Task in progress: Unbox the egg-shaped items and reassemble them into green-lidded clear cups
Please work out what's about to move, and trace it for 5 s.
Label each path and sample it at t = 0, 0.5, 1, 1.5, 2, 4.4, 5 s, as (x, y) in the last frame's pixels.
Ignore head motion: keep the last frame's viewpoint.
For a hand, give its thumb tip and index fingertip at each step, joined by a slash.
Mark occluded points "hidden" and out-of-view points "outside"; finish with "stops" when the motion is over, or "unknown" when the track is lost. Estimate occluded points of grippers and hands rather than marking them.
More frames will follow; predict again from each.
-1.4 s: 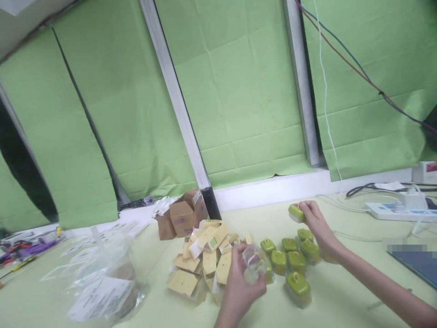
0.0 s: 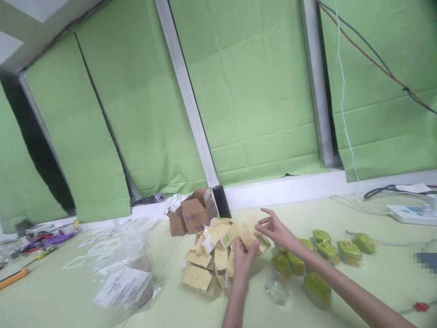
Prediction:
small yellow carton: (247, 237) (250, 244) (263, 215) (266, 224) (263, 227) stops
clear plastic cup: (318, 298) (318, 298) (318, 298) (315, 290) (324, 312) (306, 307) (306, 307)
green lid with yellow loop: (318, 286) (318, 286) (318, 286) (316, 280) (323, 298) (338, 274) (338, 274)
green lid with egg insert: (283, 244) (283, 244) (283, 244) (283, 244) (283, 244) (297, 236) (284, 239)
left hand: (256, 240)/(249, 231) (243, 236)/(251, 233) (258, 212)/(264, 215) (269, 227)/(257, 218) (338, 327)/(312, 277) (310, 277)/(297, 254) (352, 257)/(320, 218)
right hand: (258, 230)/(257, 212) (256, 250)/(247, 238) (273, 225)/(269, 222) (324, 282)/(316, 279) (325, 288)/(327, 296) (301, 237)/(297, 231) (326, 217)/(322, 226)

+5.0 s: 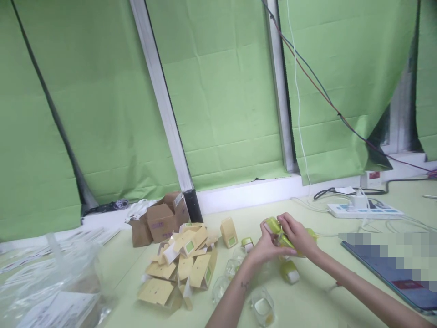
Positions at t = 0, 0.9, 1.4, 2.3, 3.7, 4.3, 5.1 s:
left hand: (296, 252)/(276, 220) (279, 258)/(268, 233) unknown
right hand: (280, 219)/(278, 227) (267, 241)/(264, 236) (269, 235)/(267, 232) (284, 209)/(283, 204) (285, 223)/(282, 218) (286, 224)/(284, 218) (296, 227)/(294, 223)

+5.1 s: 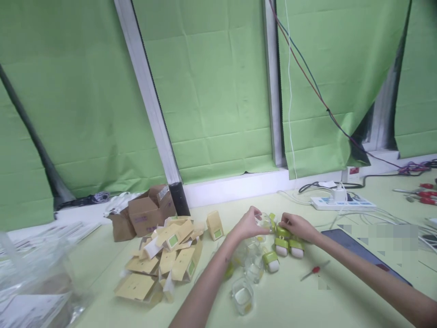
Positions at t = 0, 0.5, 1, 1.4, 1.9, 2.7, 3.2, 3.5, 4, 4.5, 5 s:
red-handled metal pry tool: (315, 270) (315, 270) hidden hidden hidden (258, 252) (253, 287) (255, 293) (253, 291) (252, 274) (252, 259)
green lid with yellow loop: (229, 271) (229, 267) (230, 264) (231, 274) (231, 275) (223, 259) (222, 263) (225, 265) (228, 264) (224, 262) (230, 265)
pale pink egg-shaped item: hidden hidden hidden hidden hidden (224, 266) (222, 271) (223, 273) (228, 275) (225, 272) (225, 270)
left hand: (271, 231)/(263, 214) (274, 237)/(269, 218) (230, 277)/(235, 264) (221, 268)/(225, 253) (215, 257)/(217, 240) (224, 257)/(227, 257) (223, 261)/(227, 258) (226, 263)/(229, 263) (229, 270)/(229, 267) (233, 271)/(227, 255) (237, 274)/(230, 249)
right hand: (281, 220)/(279, 216) (306, 258)/(302, 264) (305, 268)/(301, 269) (237, 270)/(237, 261) (229, 263)/(231, 262) (252, 250)/(256, 262) (249, 290)/(240, 289) (249, 294)/(242, 299) (246, 293)/(247, 302) (245, 284)/(241, 295) (240, 260)/(233, 253)

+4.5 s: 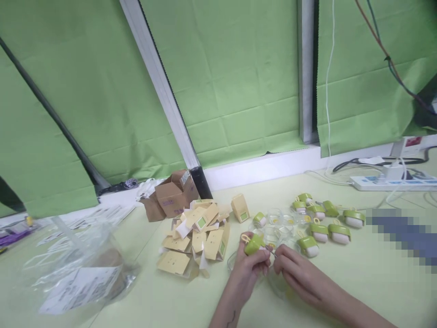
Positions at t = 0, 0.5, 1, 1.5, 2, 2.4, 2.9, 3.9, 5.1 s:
red-handled metal pry tool: (291, 258) (290, 243) (284, 232) (288, 245) (291, 246) (280, 235) (287, 246) (307, 275) hidden
green lid with yellow loop: (308, 243) (308, 243) (308, 243) (308, 243) (308, 243) (308, 243) (308, 243) (264, 237) (265, 237)
green lid with yellow loop: (255, 244) (262, 247) (269, 240) (269, 248) (267, 249) (263, 243) (267, 255) stops
pale pink egg-shaped item: (262, 256) (261, 254) (260, 252) (256, 257) (256, 257) (252, 250) (244, 246) (231, 239) (231, 239)
white egg-shaped item: (312, 251) (312, 251) (312, 251) (312, 251) (312, 251) (312, 251) (312, 251) (265, 249) (270, 247)
left hand: (269, 254)/(258, 237) (271, 256)/(261, 231) (270, 248)/(267, 246) (273, 251)/(272, 256) (271, 249)/(272, 257) (264, 247)/(258, 248) (243, 233)/(245, 225) (260, 233)/(264, 231) (283, 254)/(261, 226)
right hand: (283, 267)/(280, 278) (276, 244)/(267, 237) (277, 228)/(276, 235) (275, 239)/(276, 251) (275, 242)/(279, 255) (269, 242)/(269, 236) (299, 223)/(300, 232) (292, 263)/(297, 279) (305, 228)/(307, 246)

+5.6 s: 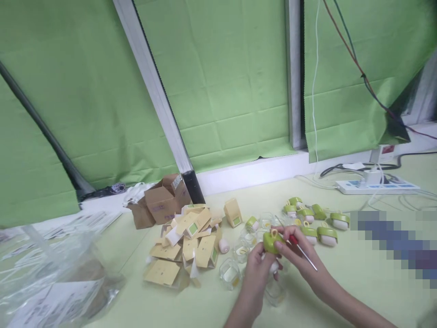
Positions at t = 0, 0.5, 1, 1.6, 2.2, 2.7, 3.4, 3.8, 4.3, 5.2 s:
red-handled metal pry tool: (294, 240) (298, 247) (296, 247) (296, 242) (295, 236) (291, 274) (293, 276) (299, 281) (305, 277) (306, 246)
green lid with yellow loop: (272, 241) (273, 252) (272, 251) (307, 258) (313, 260) stops
green lid with yellow loop: (309, 233) (309, 233) (309, 233) (309, 233) (268, 234) (259, 239) (261, 243) (261, 242) (262, 242) (280, 251)
white egg-shaped item: (272, 263) (264, 264) (264, 264) (248, 251) (233, 239) stops
pale pink egg-shaped item: (311, 241) (311, 241) (311, 241) hidden hidden (258, 249) (264, 253) (265, 253) (266, 253) (266, 260)
left hand: (274, 249)/(274, 248) (277, 250)/(277, 256) (273, 253)/(273, 249) (237, 229)/(241, 233) (274, 236)/(266, 227) (256, 236)/(256, 233) (264, 240)/(260, 239) (264, 241)/(263, 239) (271, 257)/(259, 229) (281, 249)/(283, 256)
right hand: (281, 238)/(287, 242) (279, 244)/(280, 253) (277, 250)/(273, 246) (314, 255)/(307, 244) (287, 241)/(292, 247) (278, 273)/(275, 280) (288, 275)/(286, 287) (284, 271)/(283, 283) (293, 260)/(296, 281) (286, 241)/(283, 240)

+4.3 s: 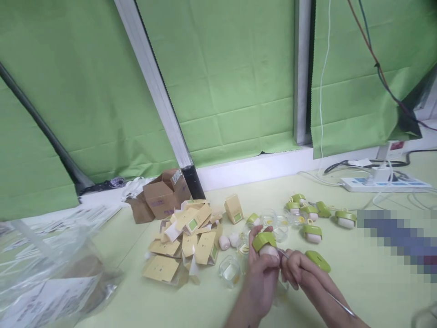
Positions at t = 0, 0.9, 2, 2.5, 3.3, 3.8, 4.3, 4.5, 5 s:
red-handled metal pry tool: (311, 281) (312, 246) hidden hidden (298, 269) (299, 275) (286, 260) (285, 260) (303, 250)
green lid with yellow loop: (264, 241) (285, 251) (287, 242) (287, 243) (287, 243) (287, 243) (287, 243) (287, 243) hidden
green lid with yellow loop: (312, 231) (312, 231) (312, 231) (295, 227) (260, 240) (264, 240) (267, 242) (265, 241) (285, 259)
pale pink egg-shaped item: (269, 253) (270, 261) hidden (231, 251) stops
pale pink egg-shaped item: (313, 238) hidden hidden hidden (263, 252) (268, 251) (273, 256) (271, 254) (282, 273)
left hand: (275, 258)/(261, 227) (285, 249)/(286, 256) (236, 234)/(238, 229) (265, 236)/(259, 224) (266, 241)/(266, 246) (267, 241)/(267, 242) (275, 252)/(274, 246) (275, 262)/(270, 233) (291, 278)/(273, 241)
right hand: (298, 262)/(301, 283) (290, 241)/(287, 239) (292, 237)/(297, 238) (293, 231)/(304, 233) (287, 264)/(279, 266) (290, 267)/(280, 274) (283, 264)/(277, 266) (286, 266)/(275, 265) (285, 244)/(284, 250)

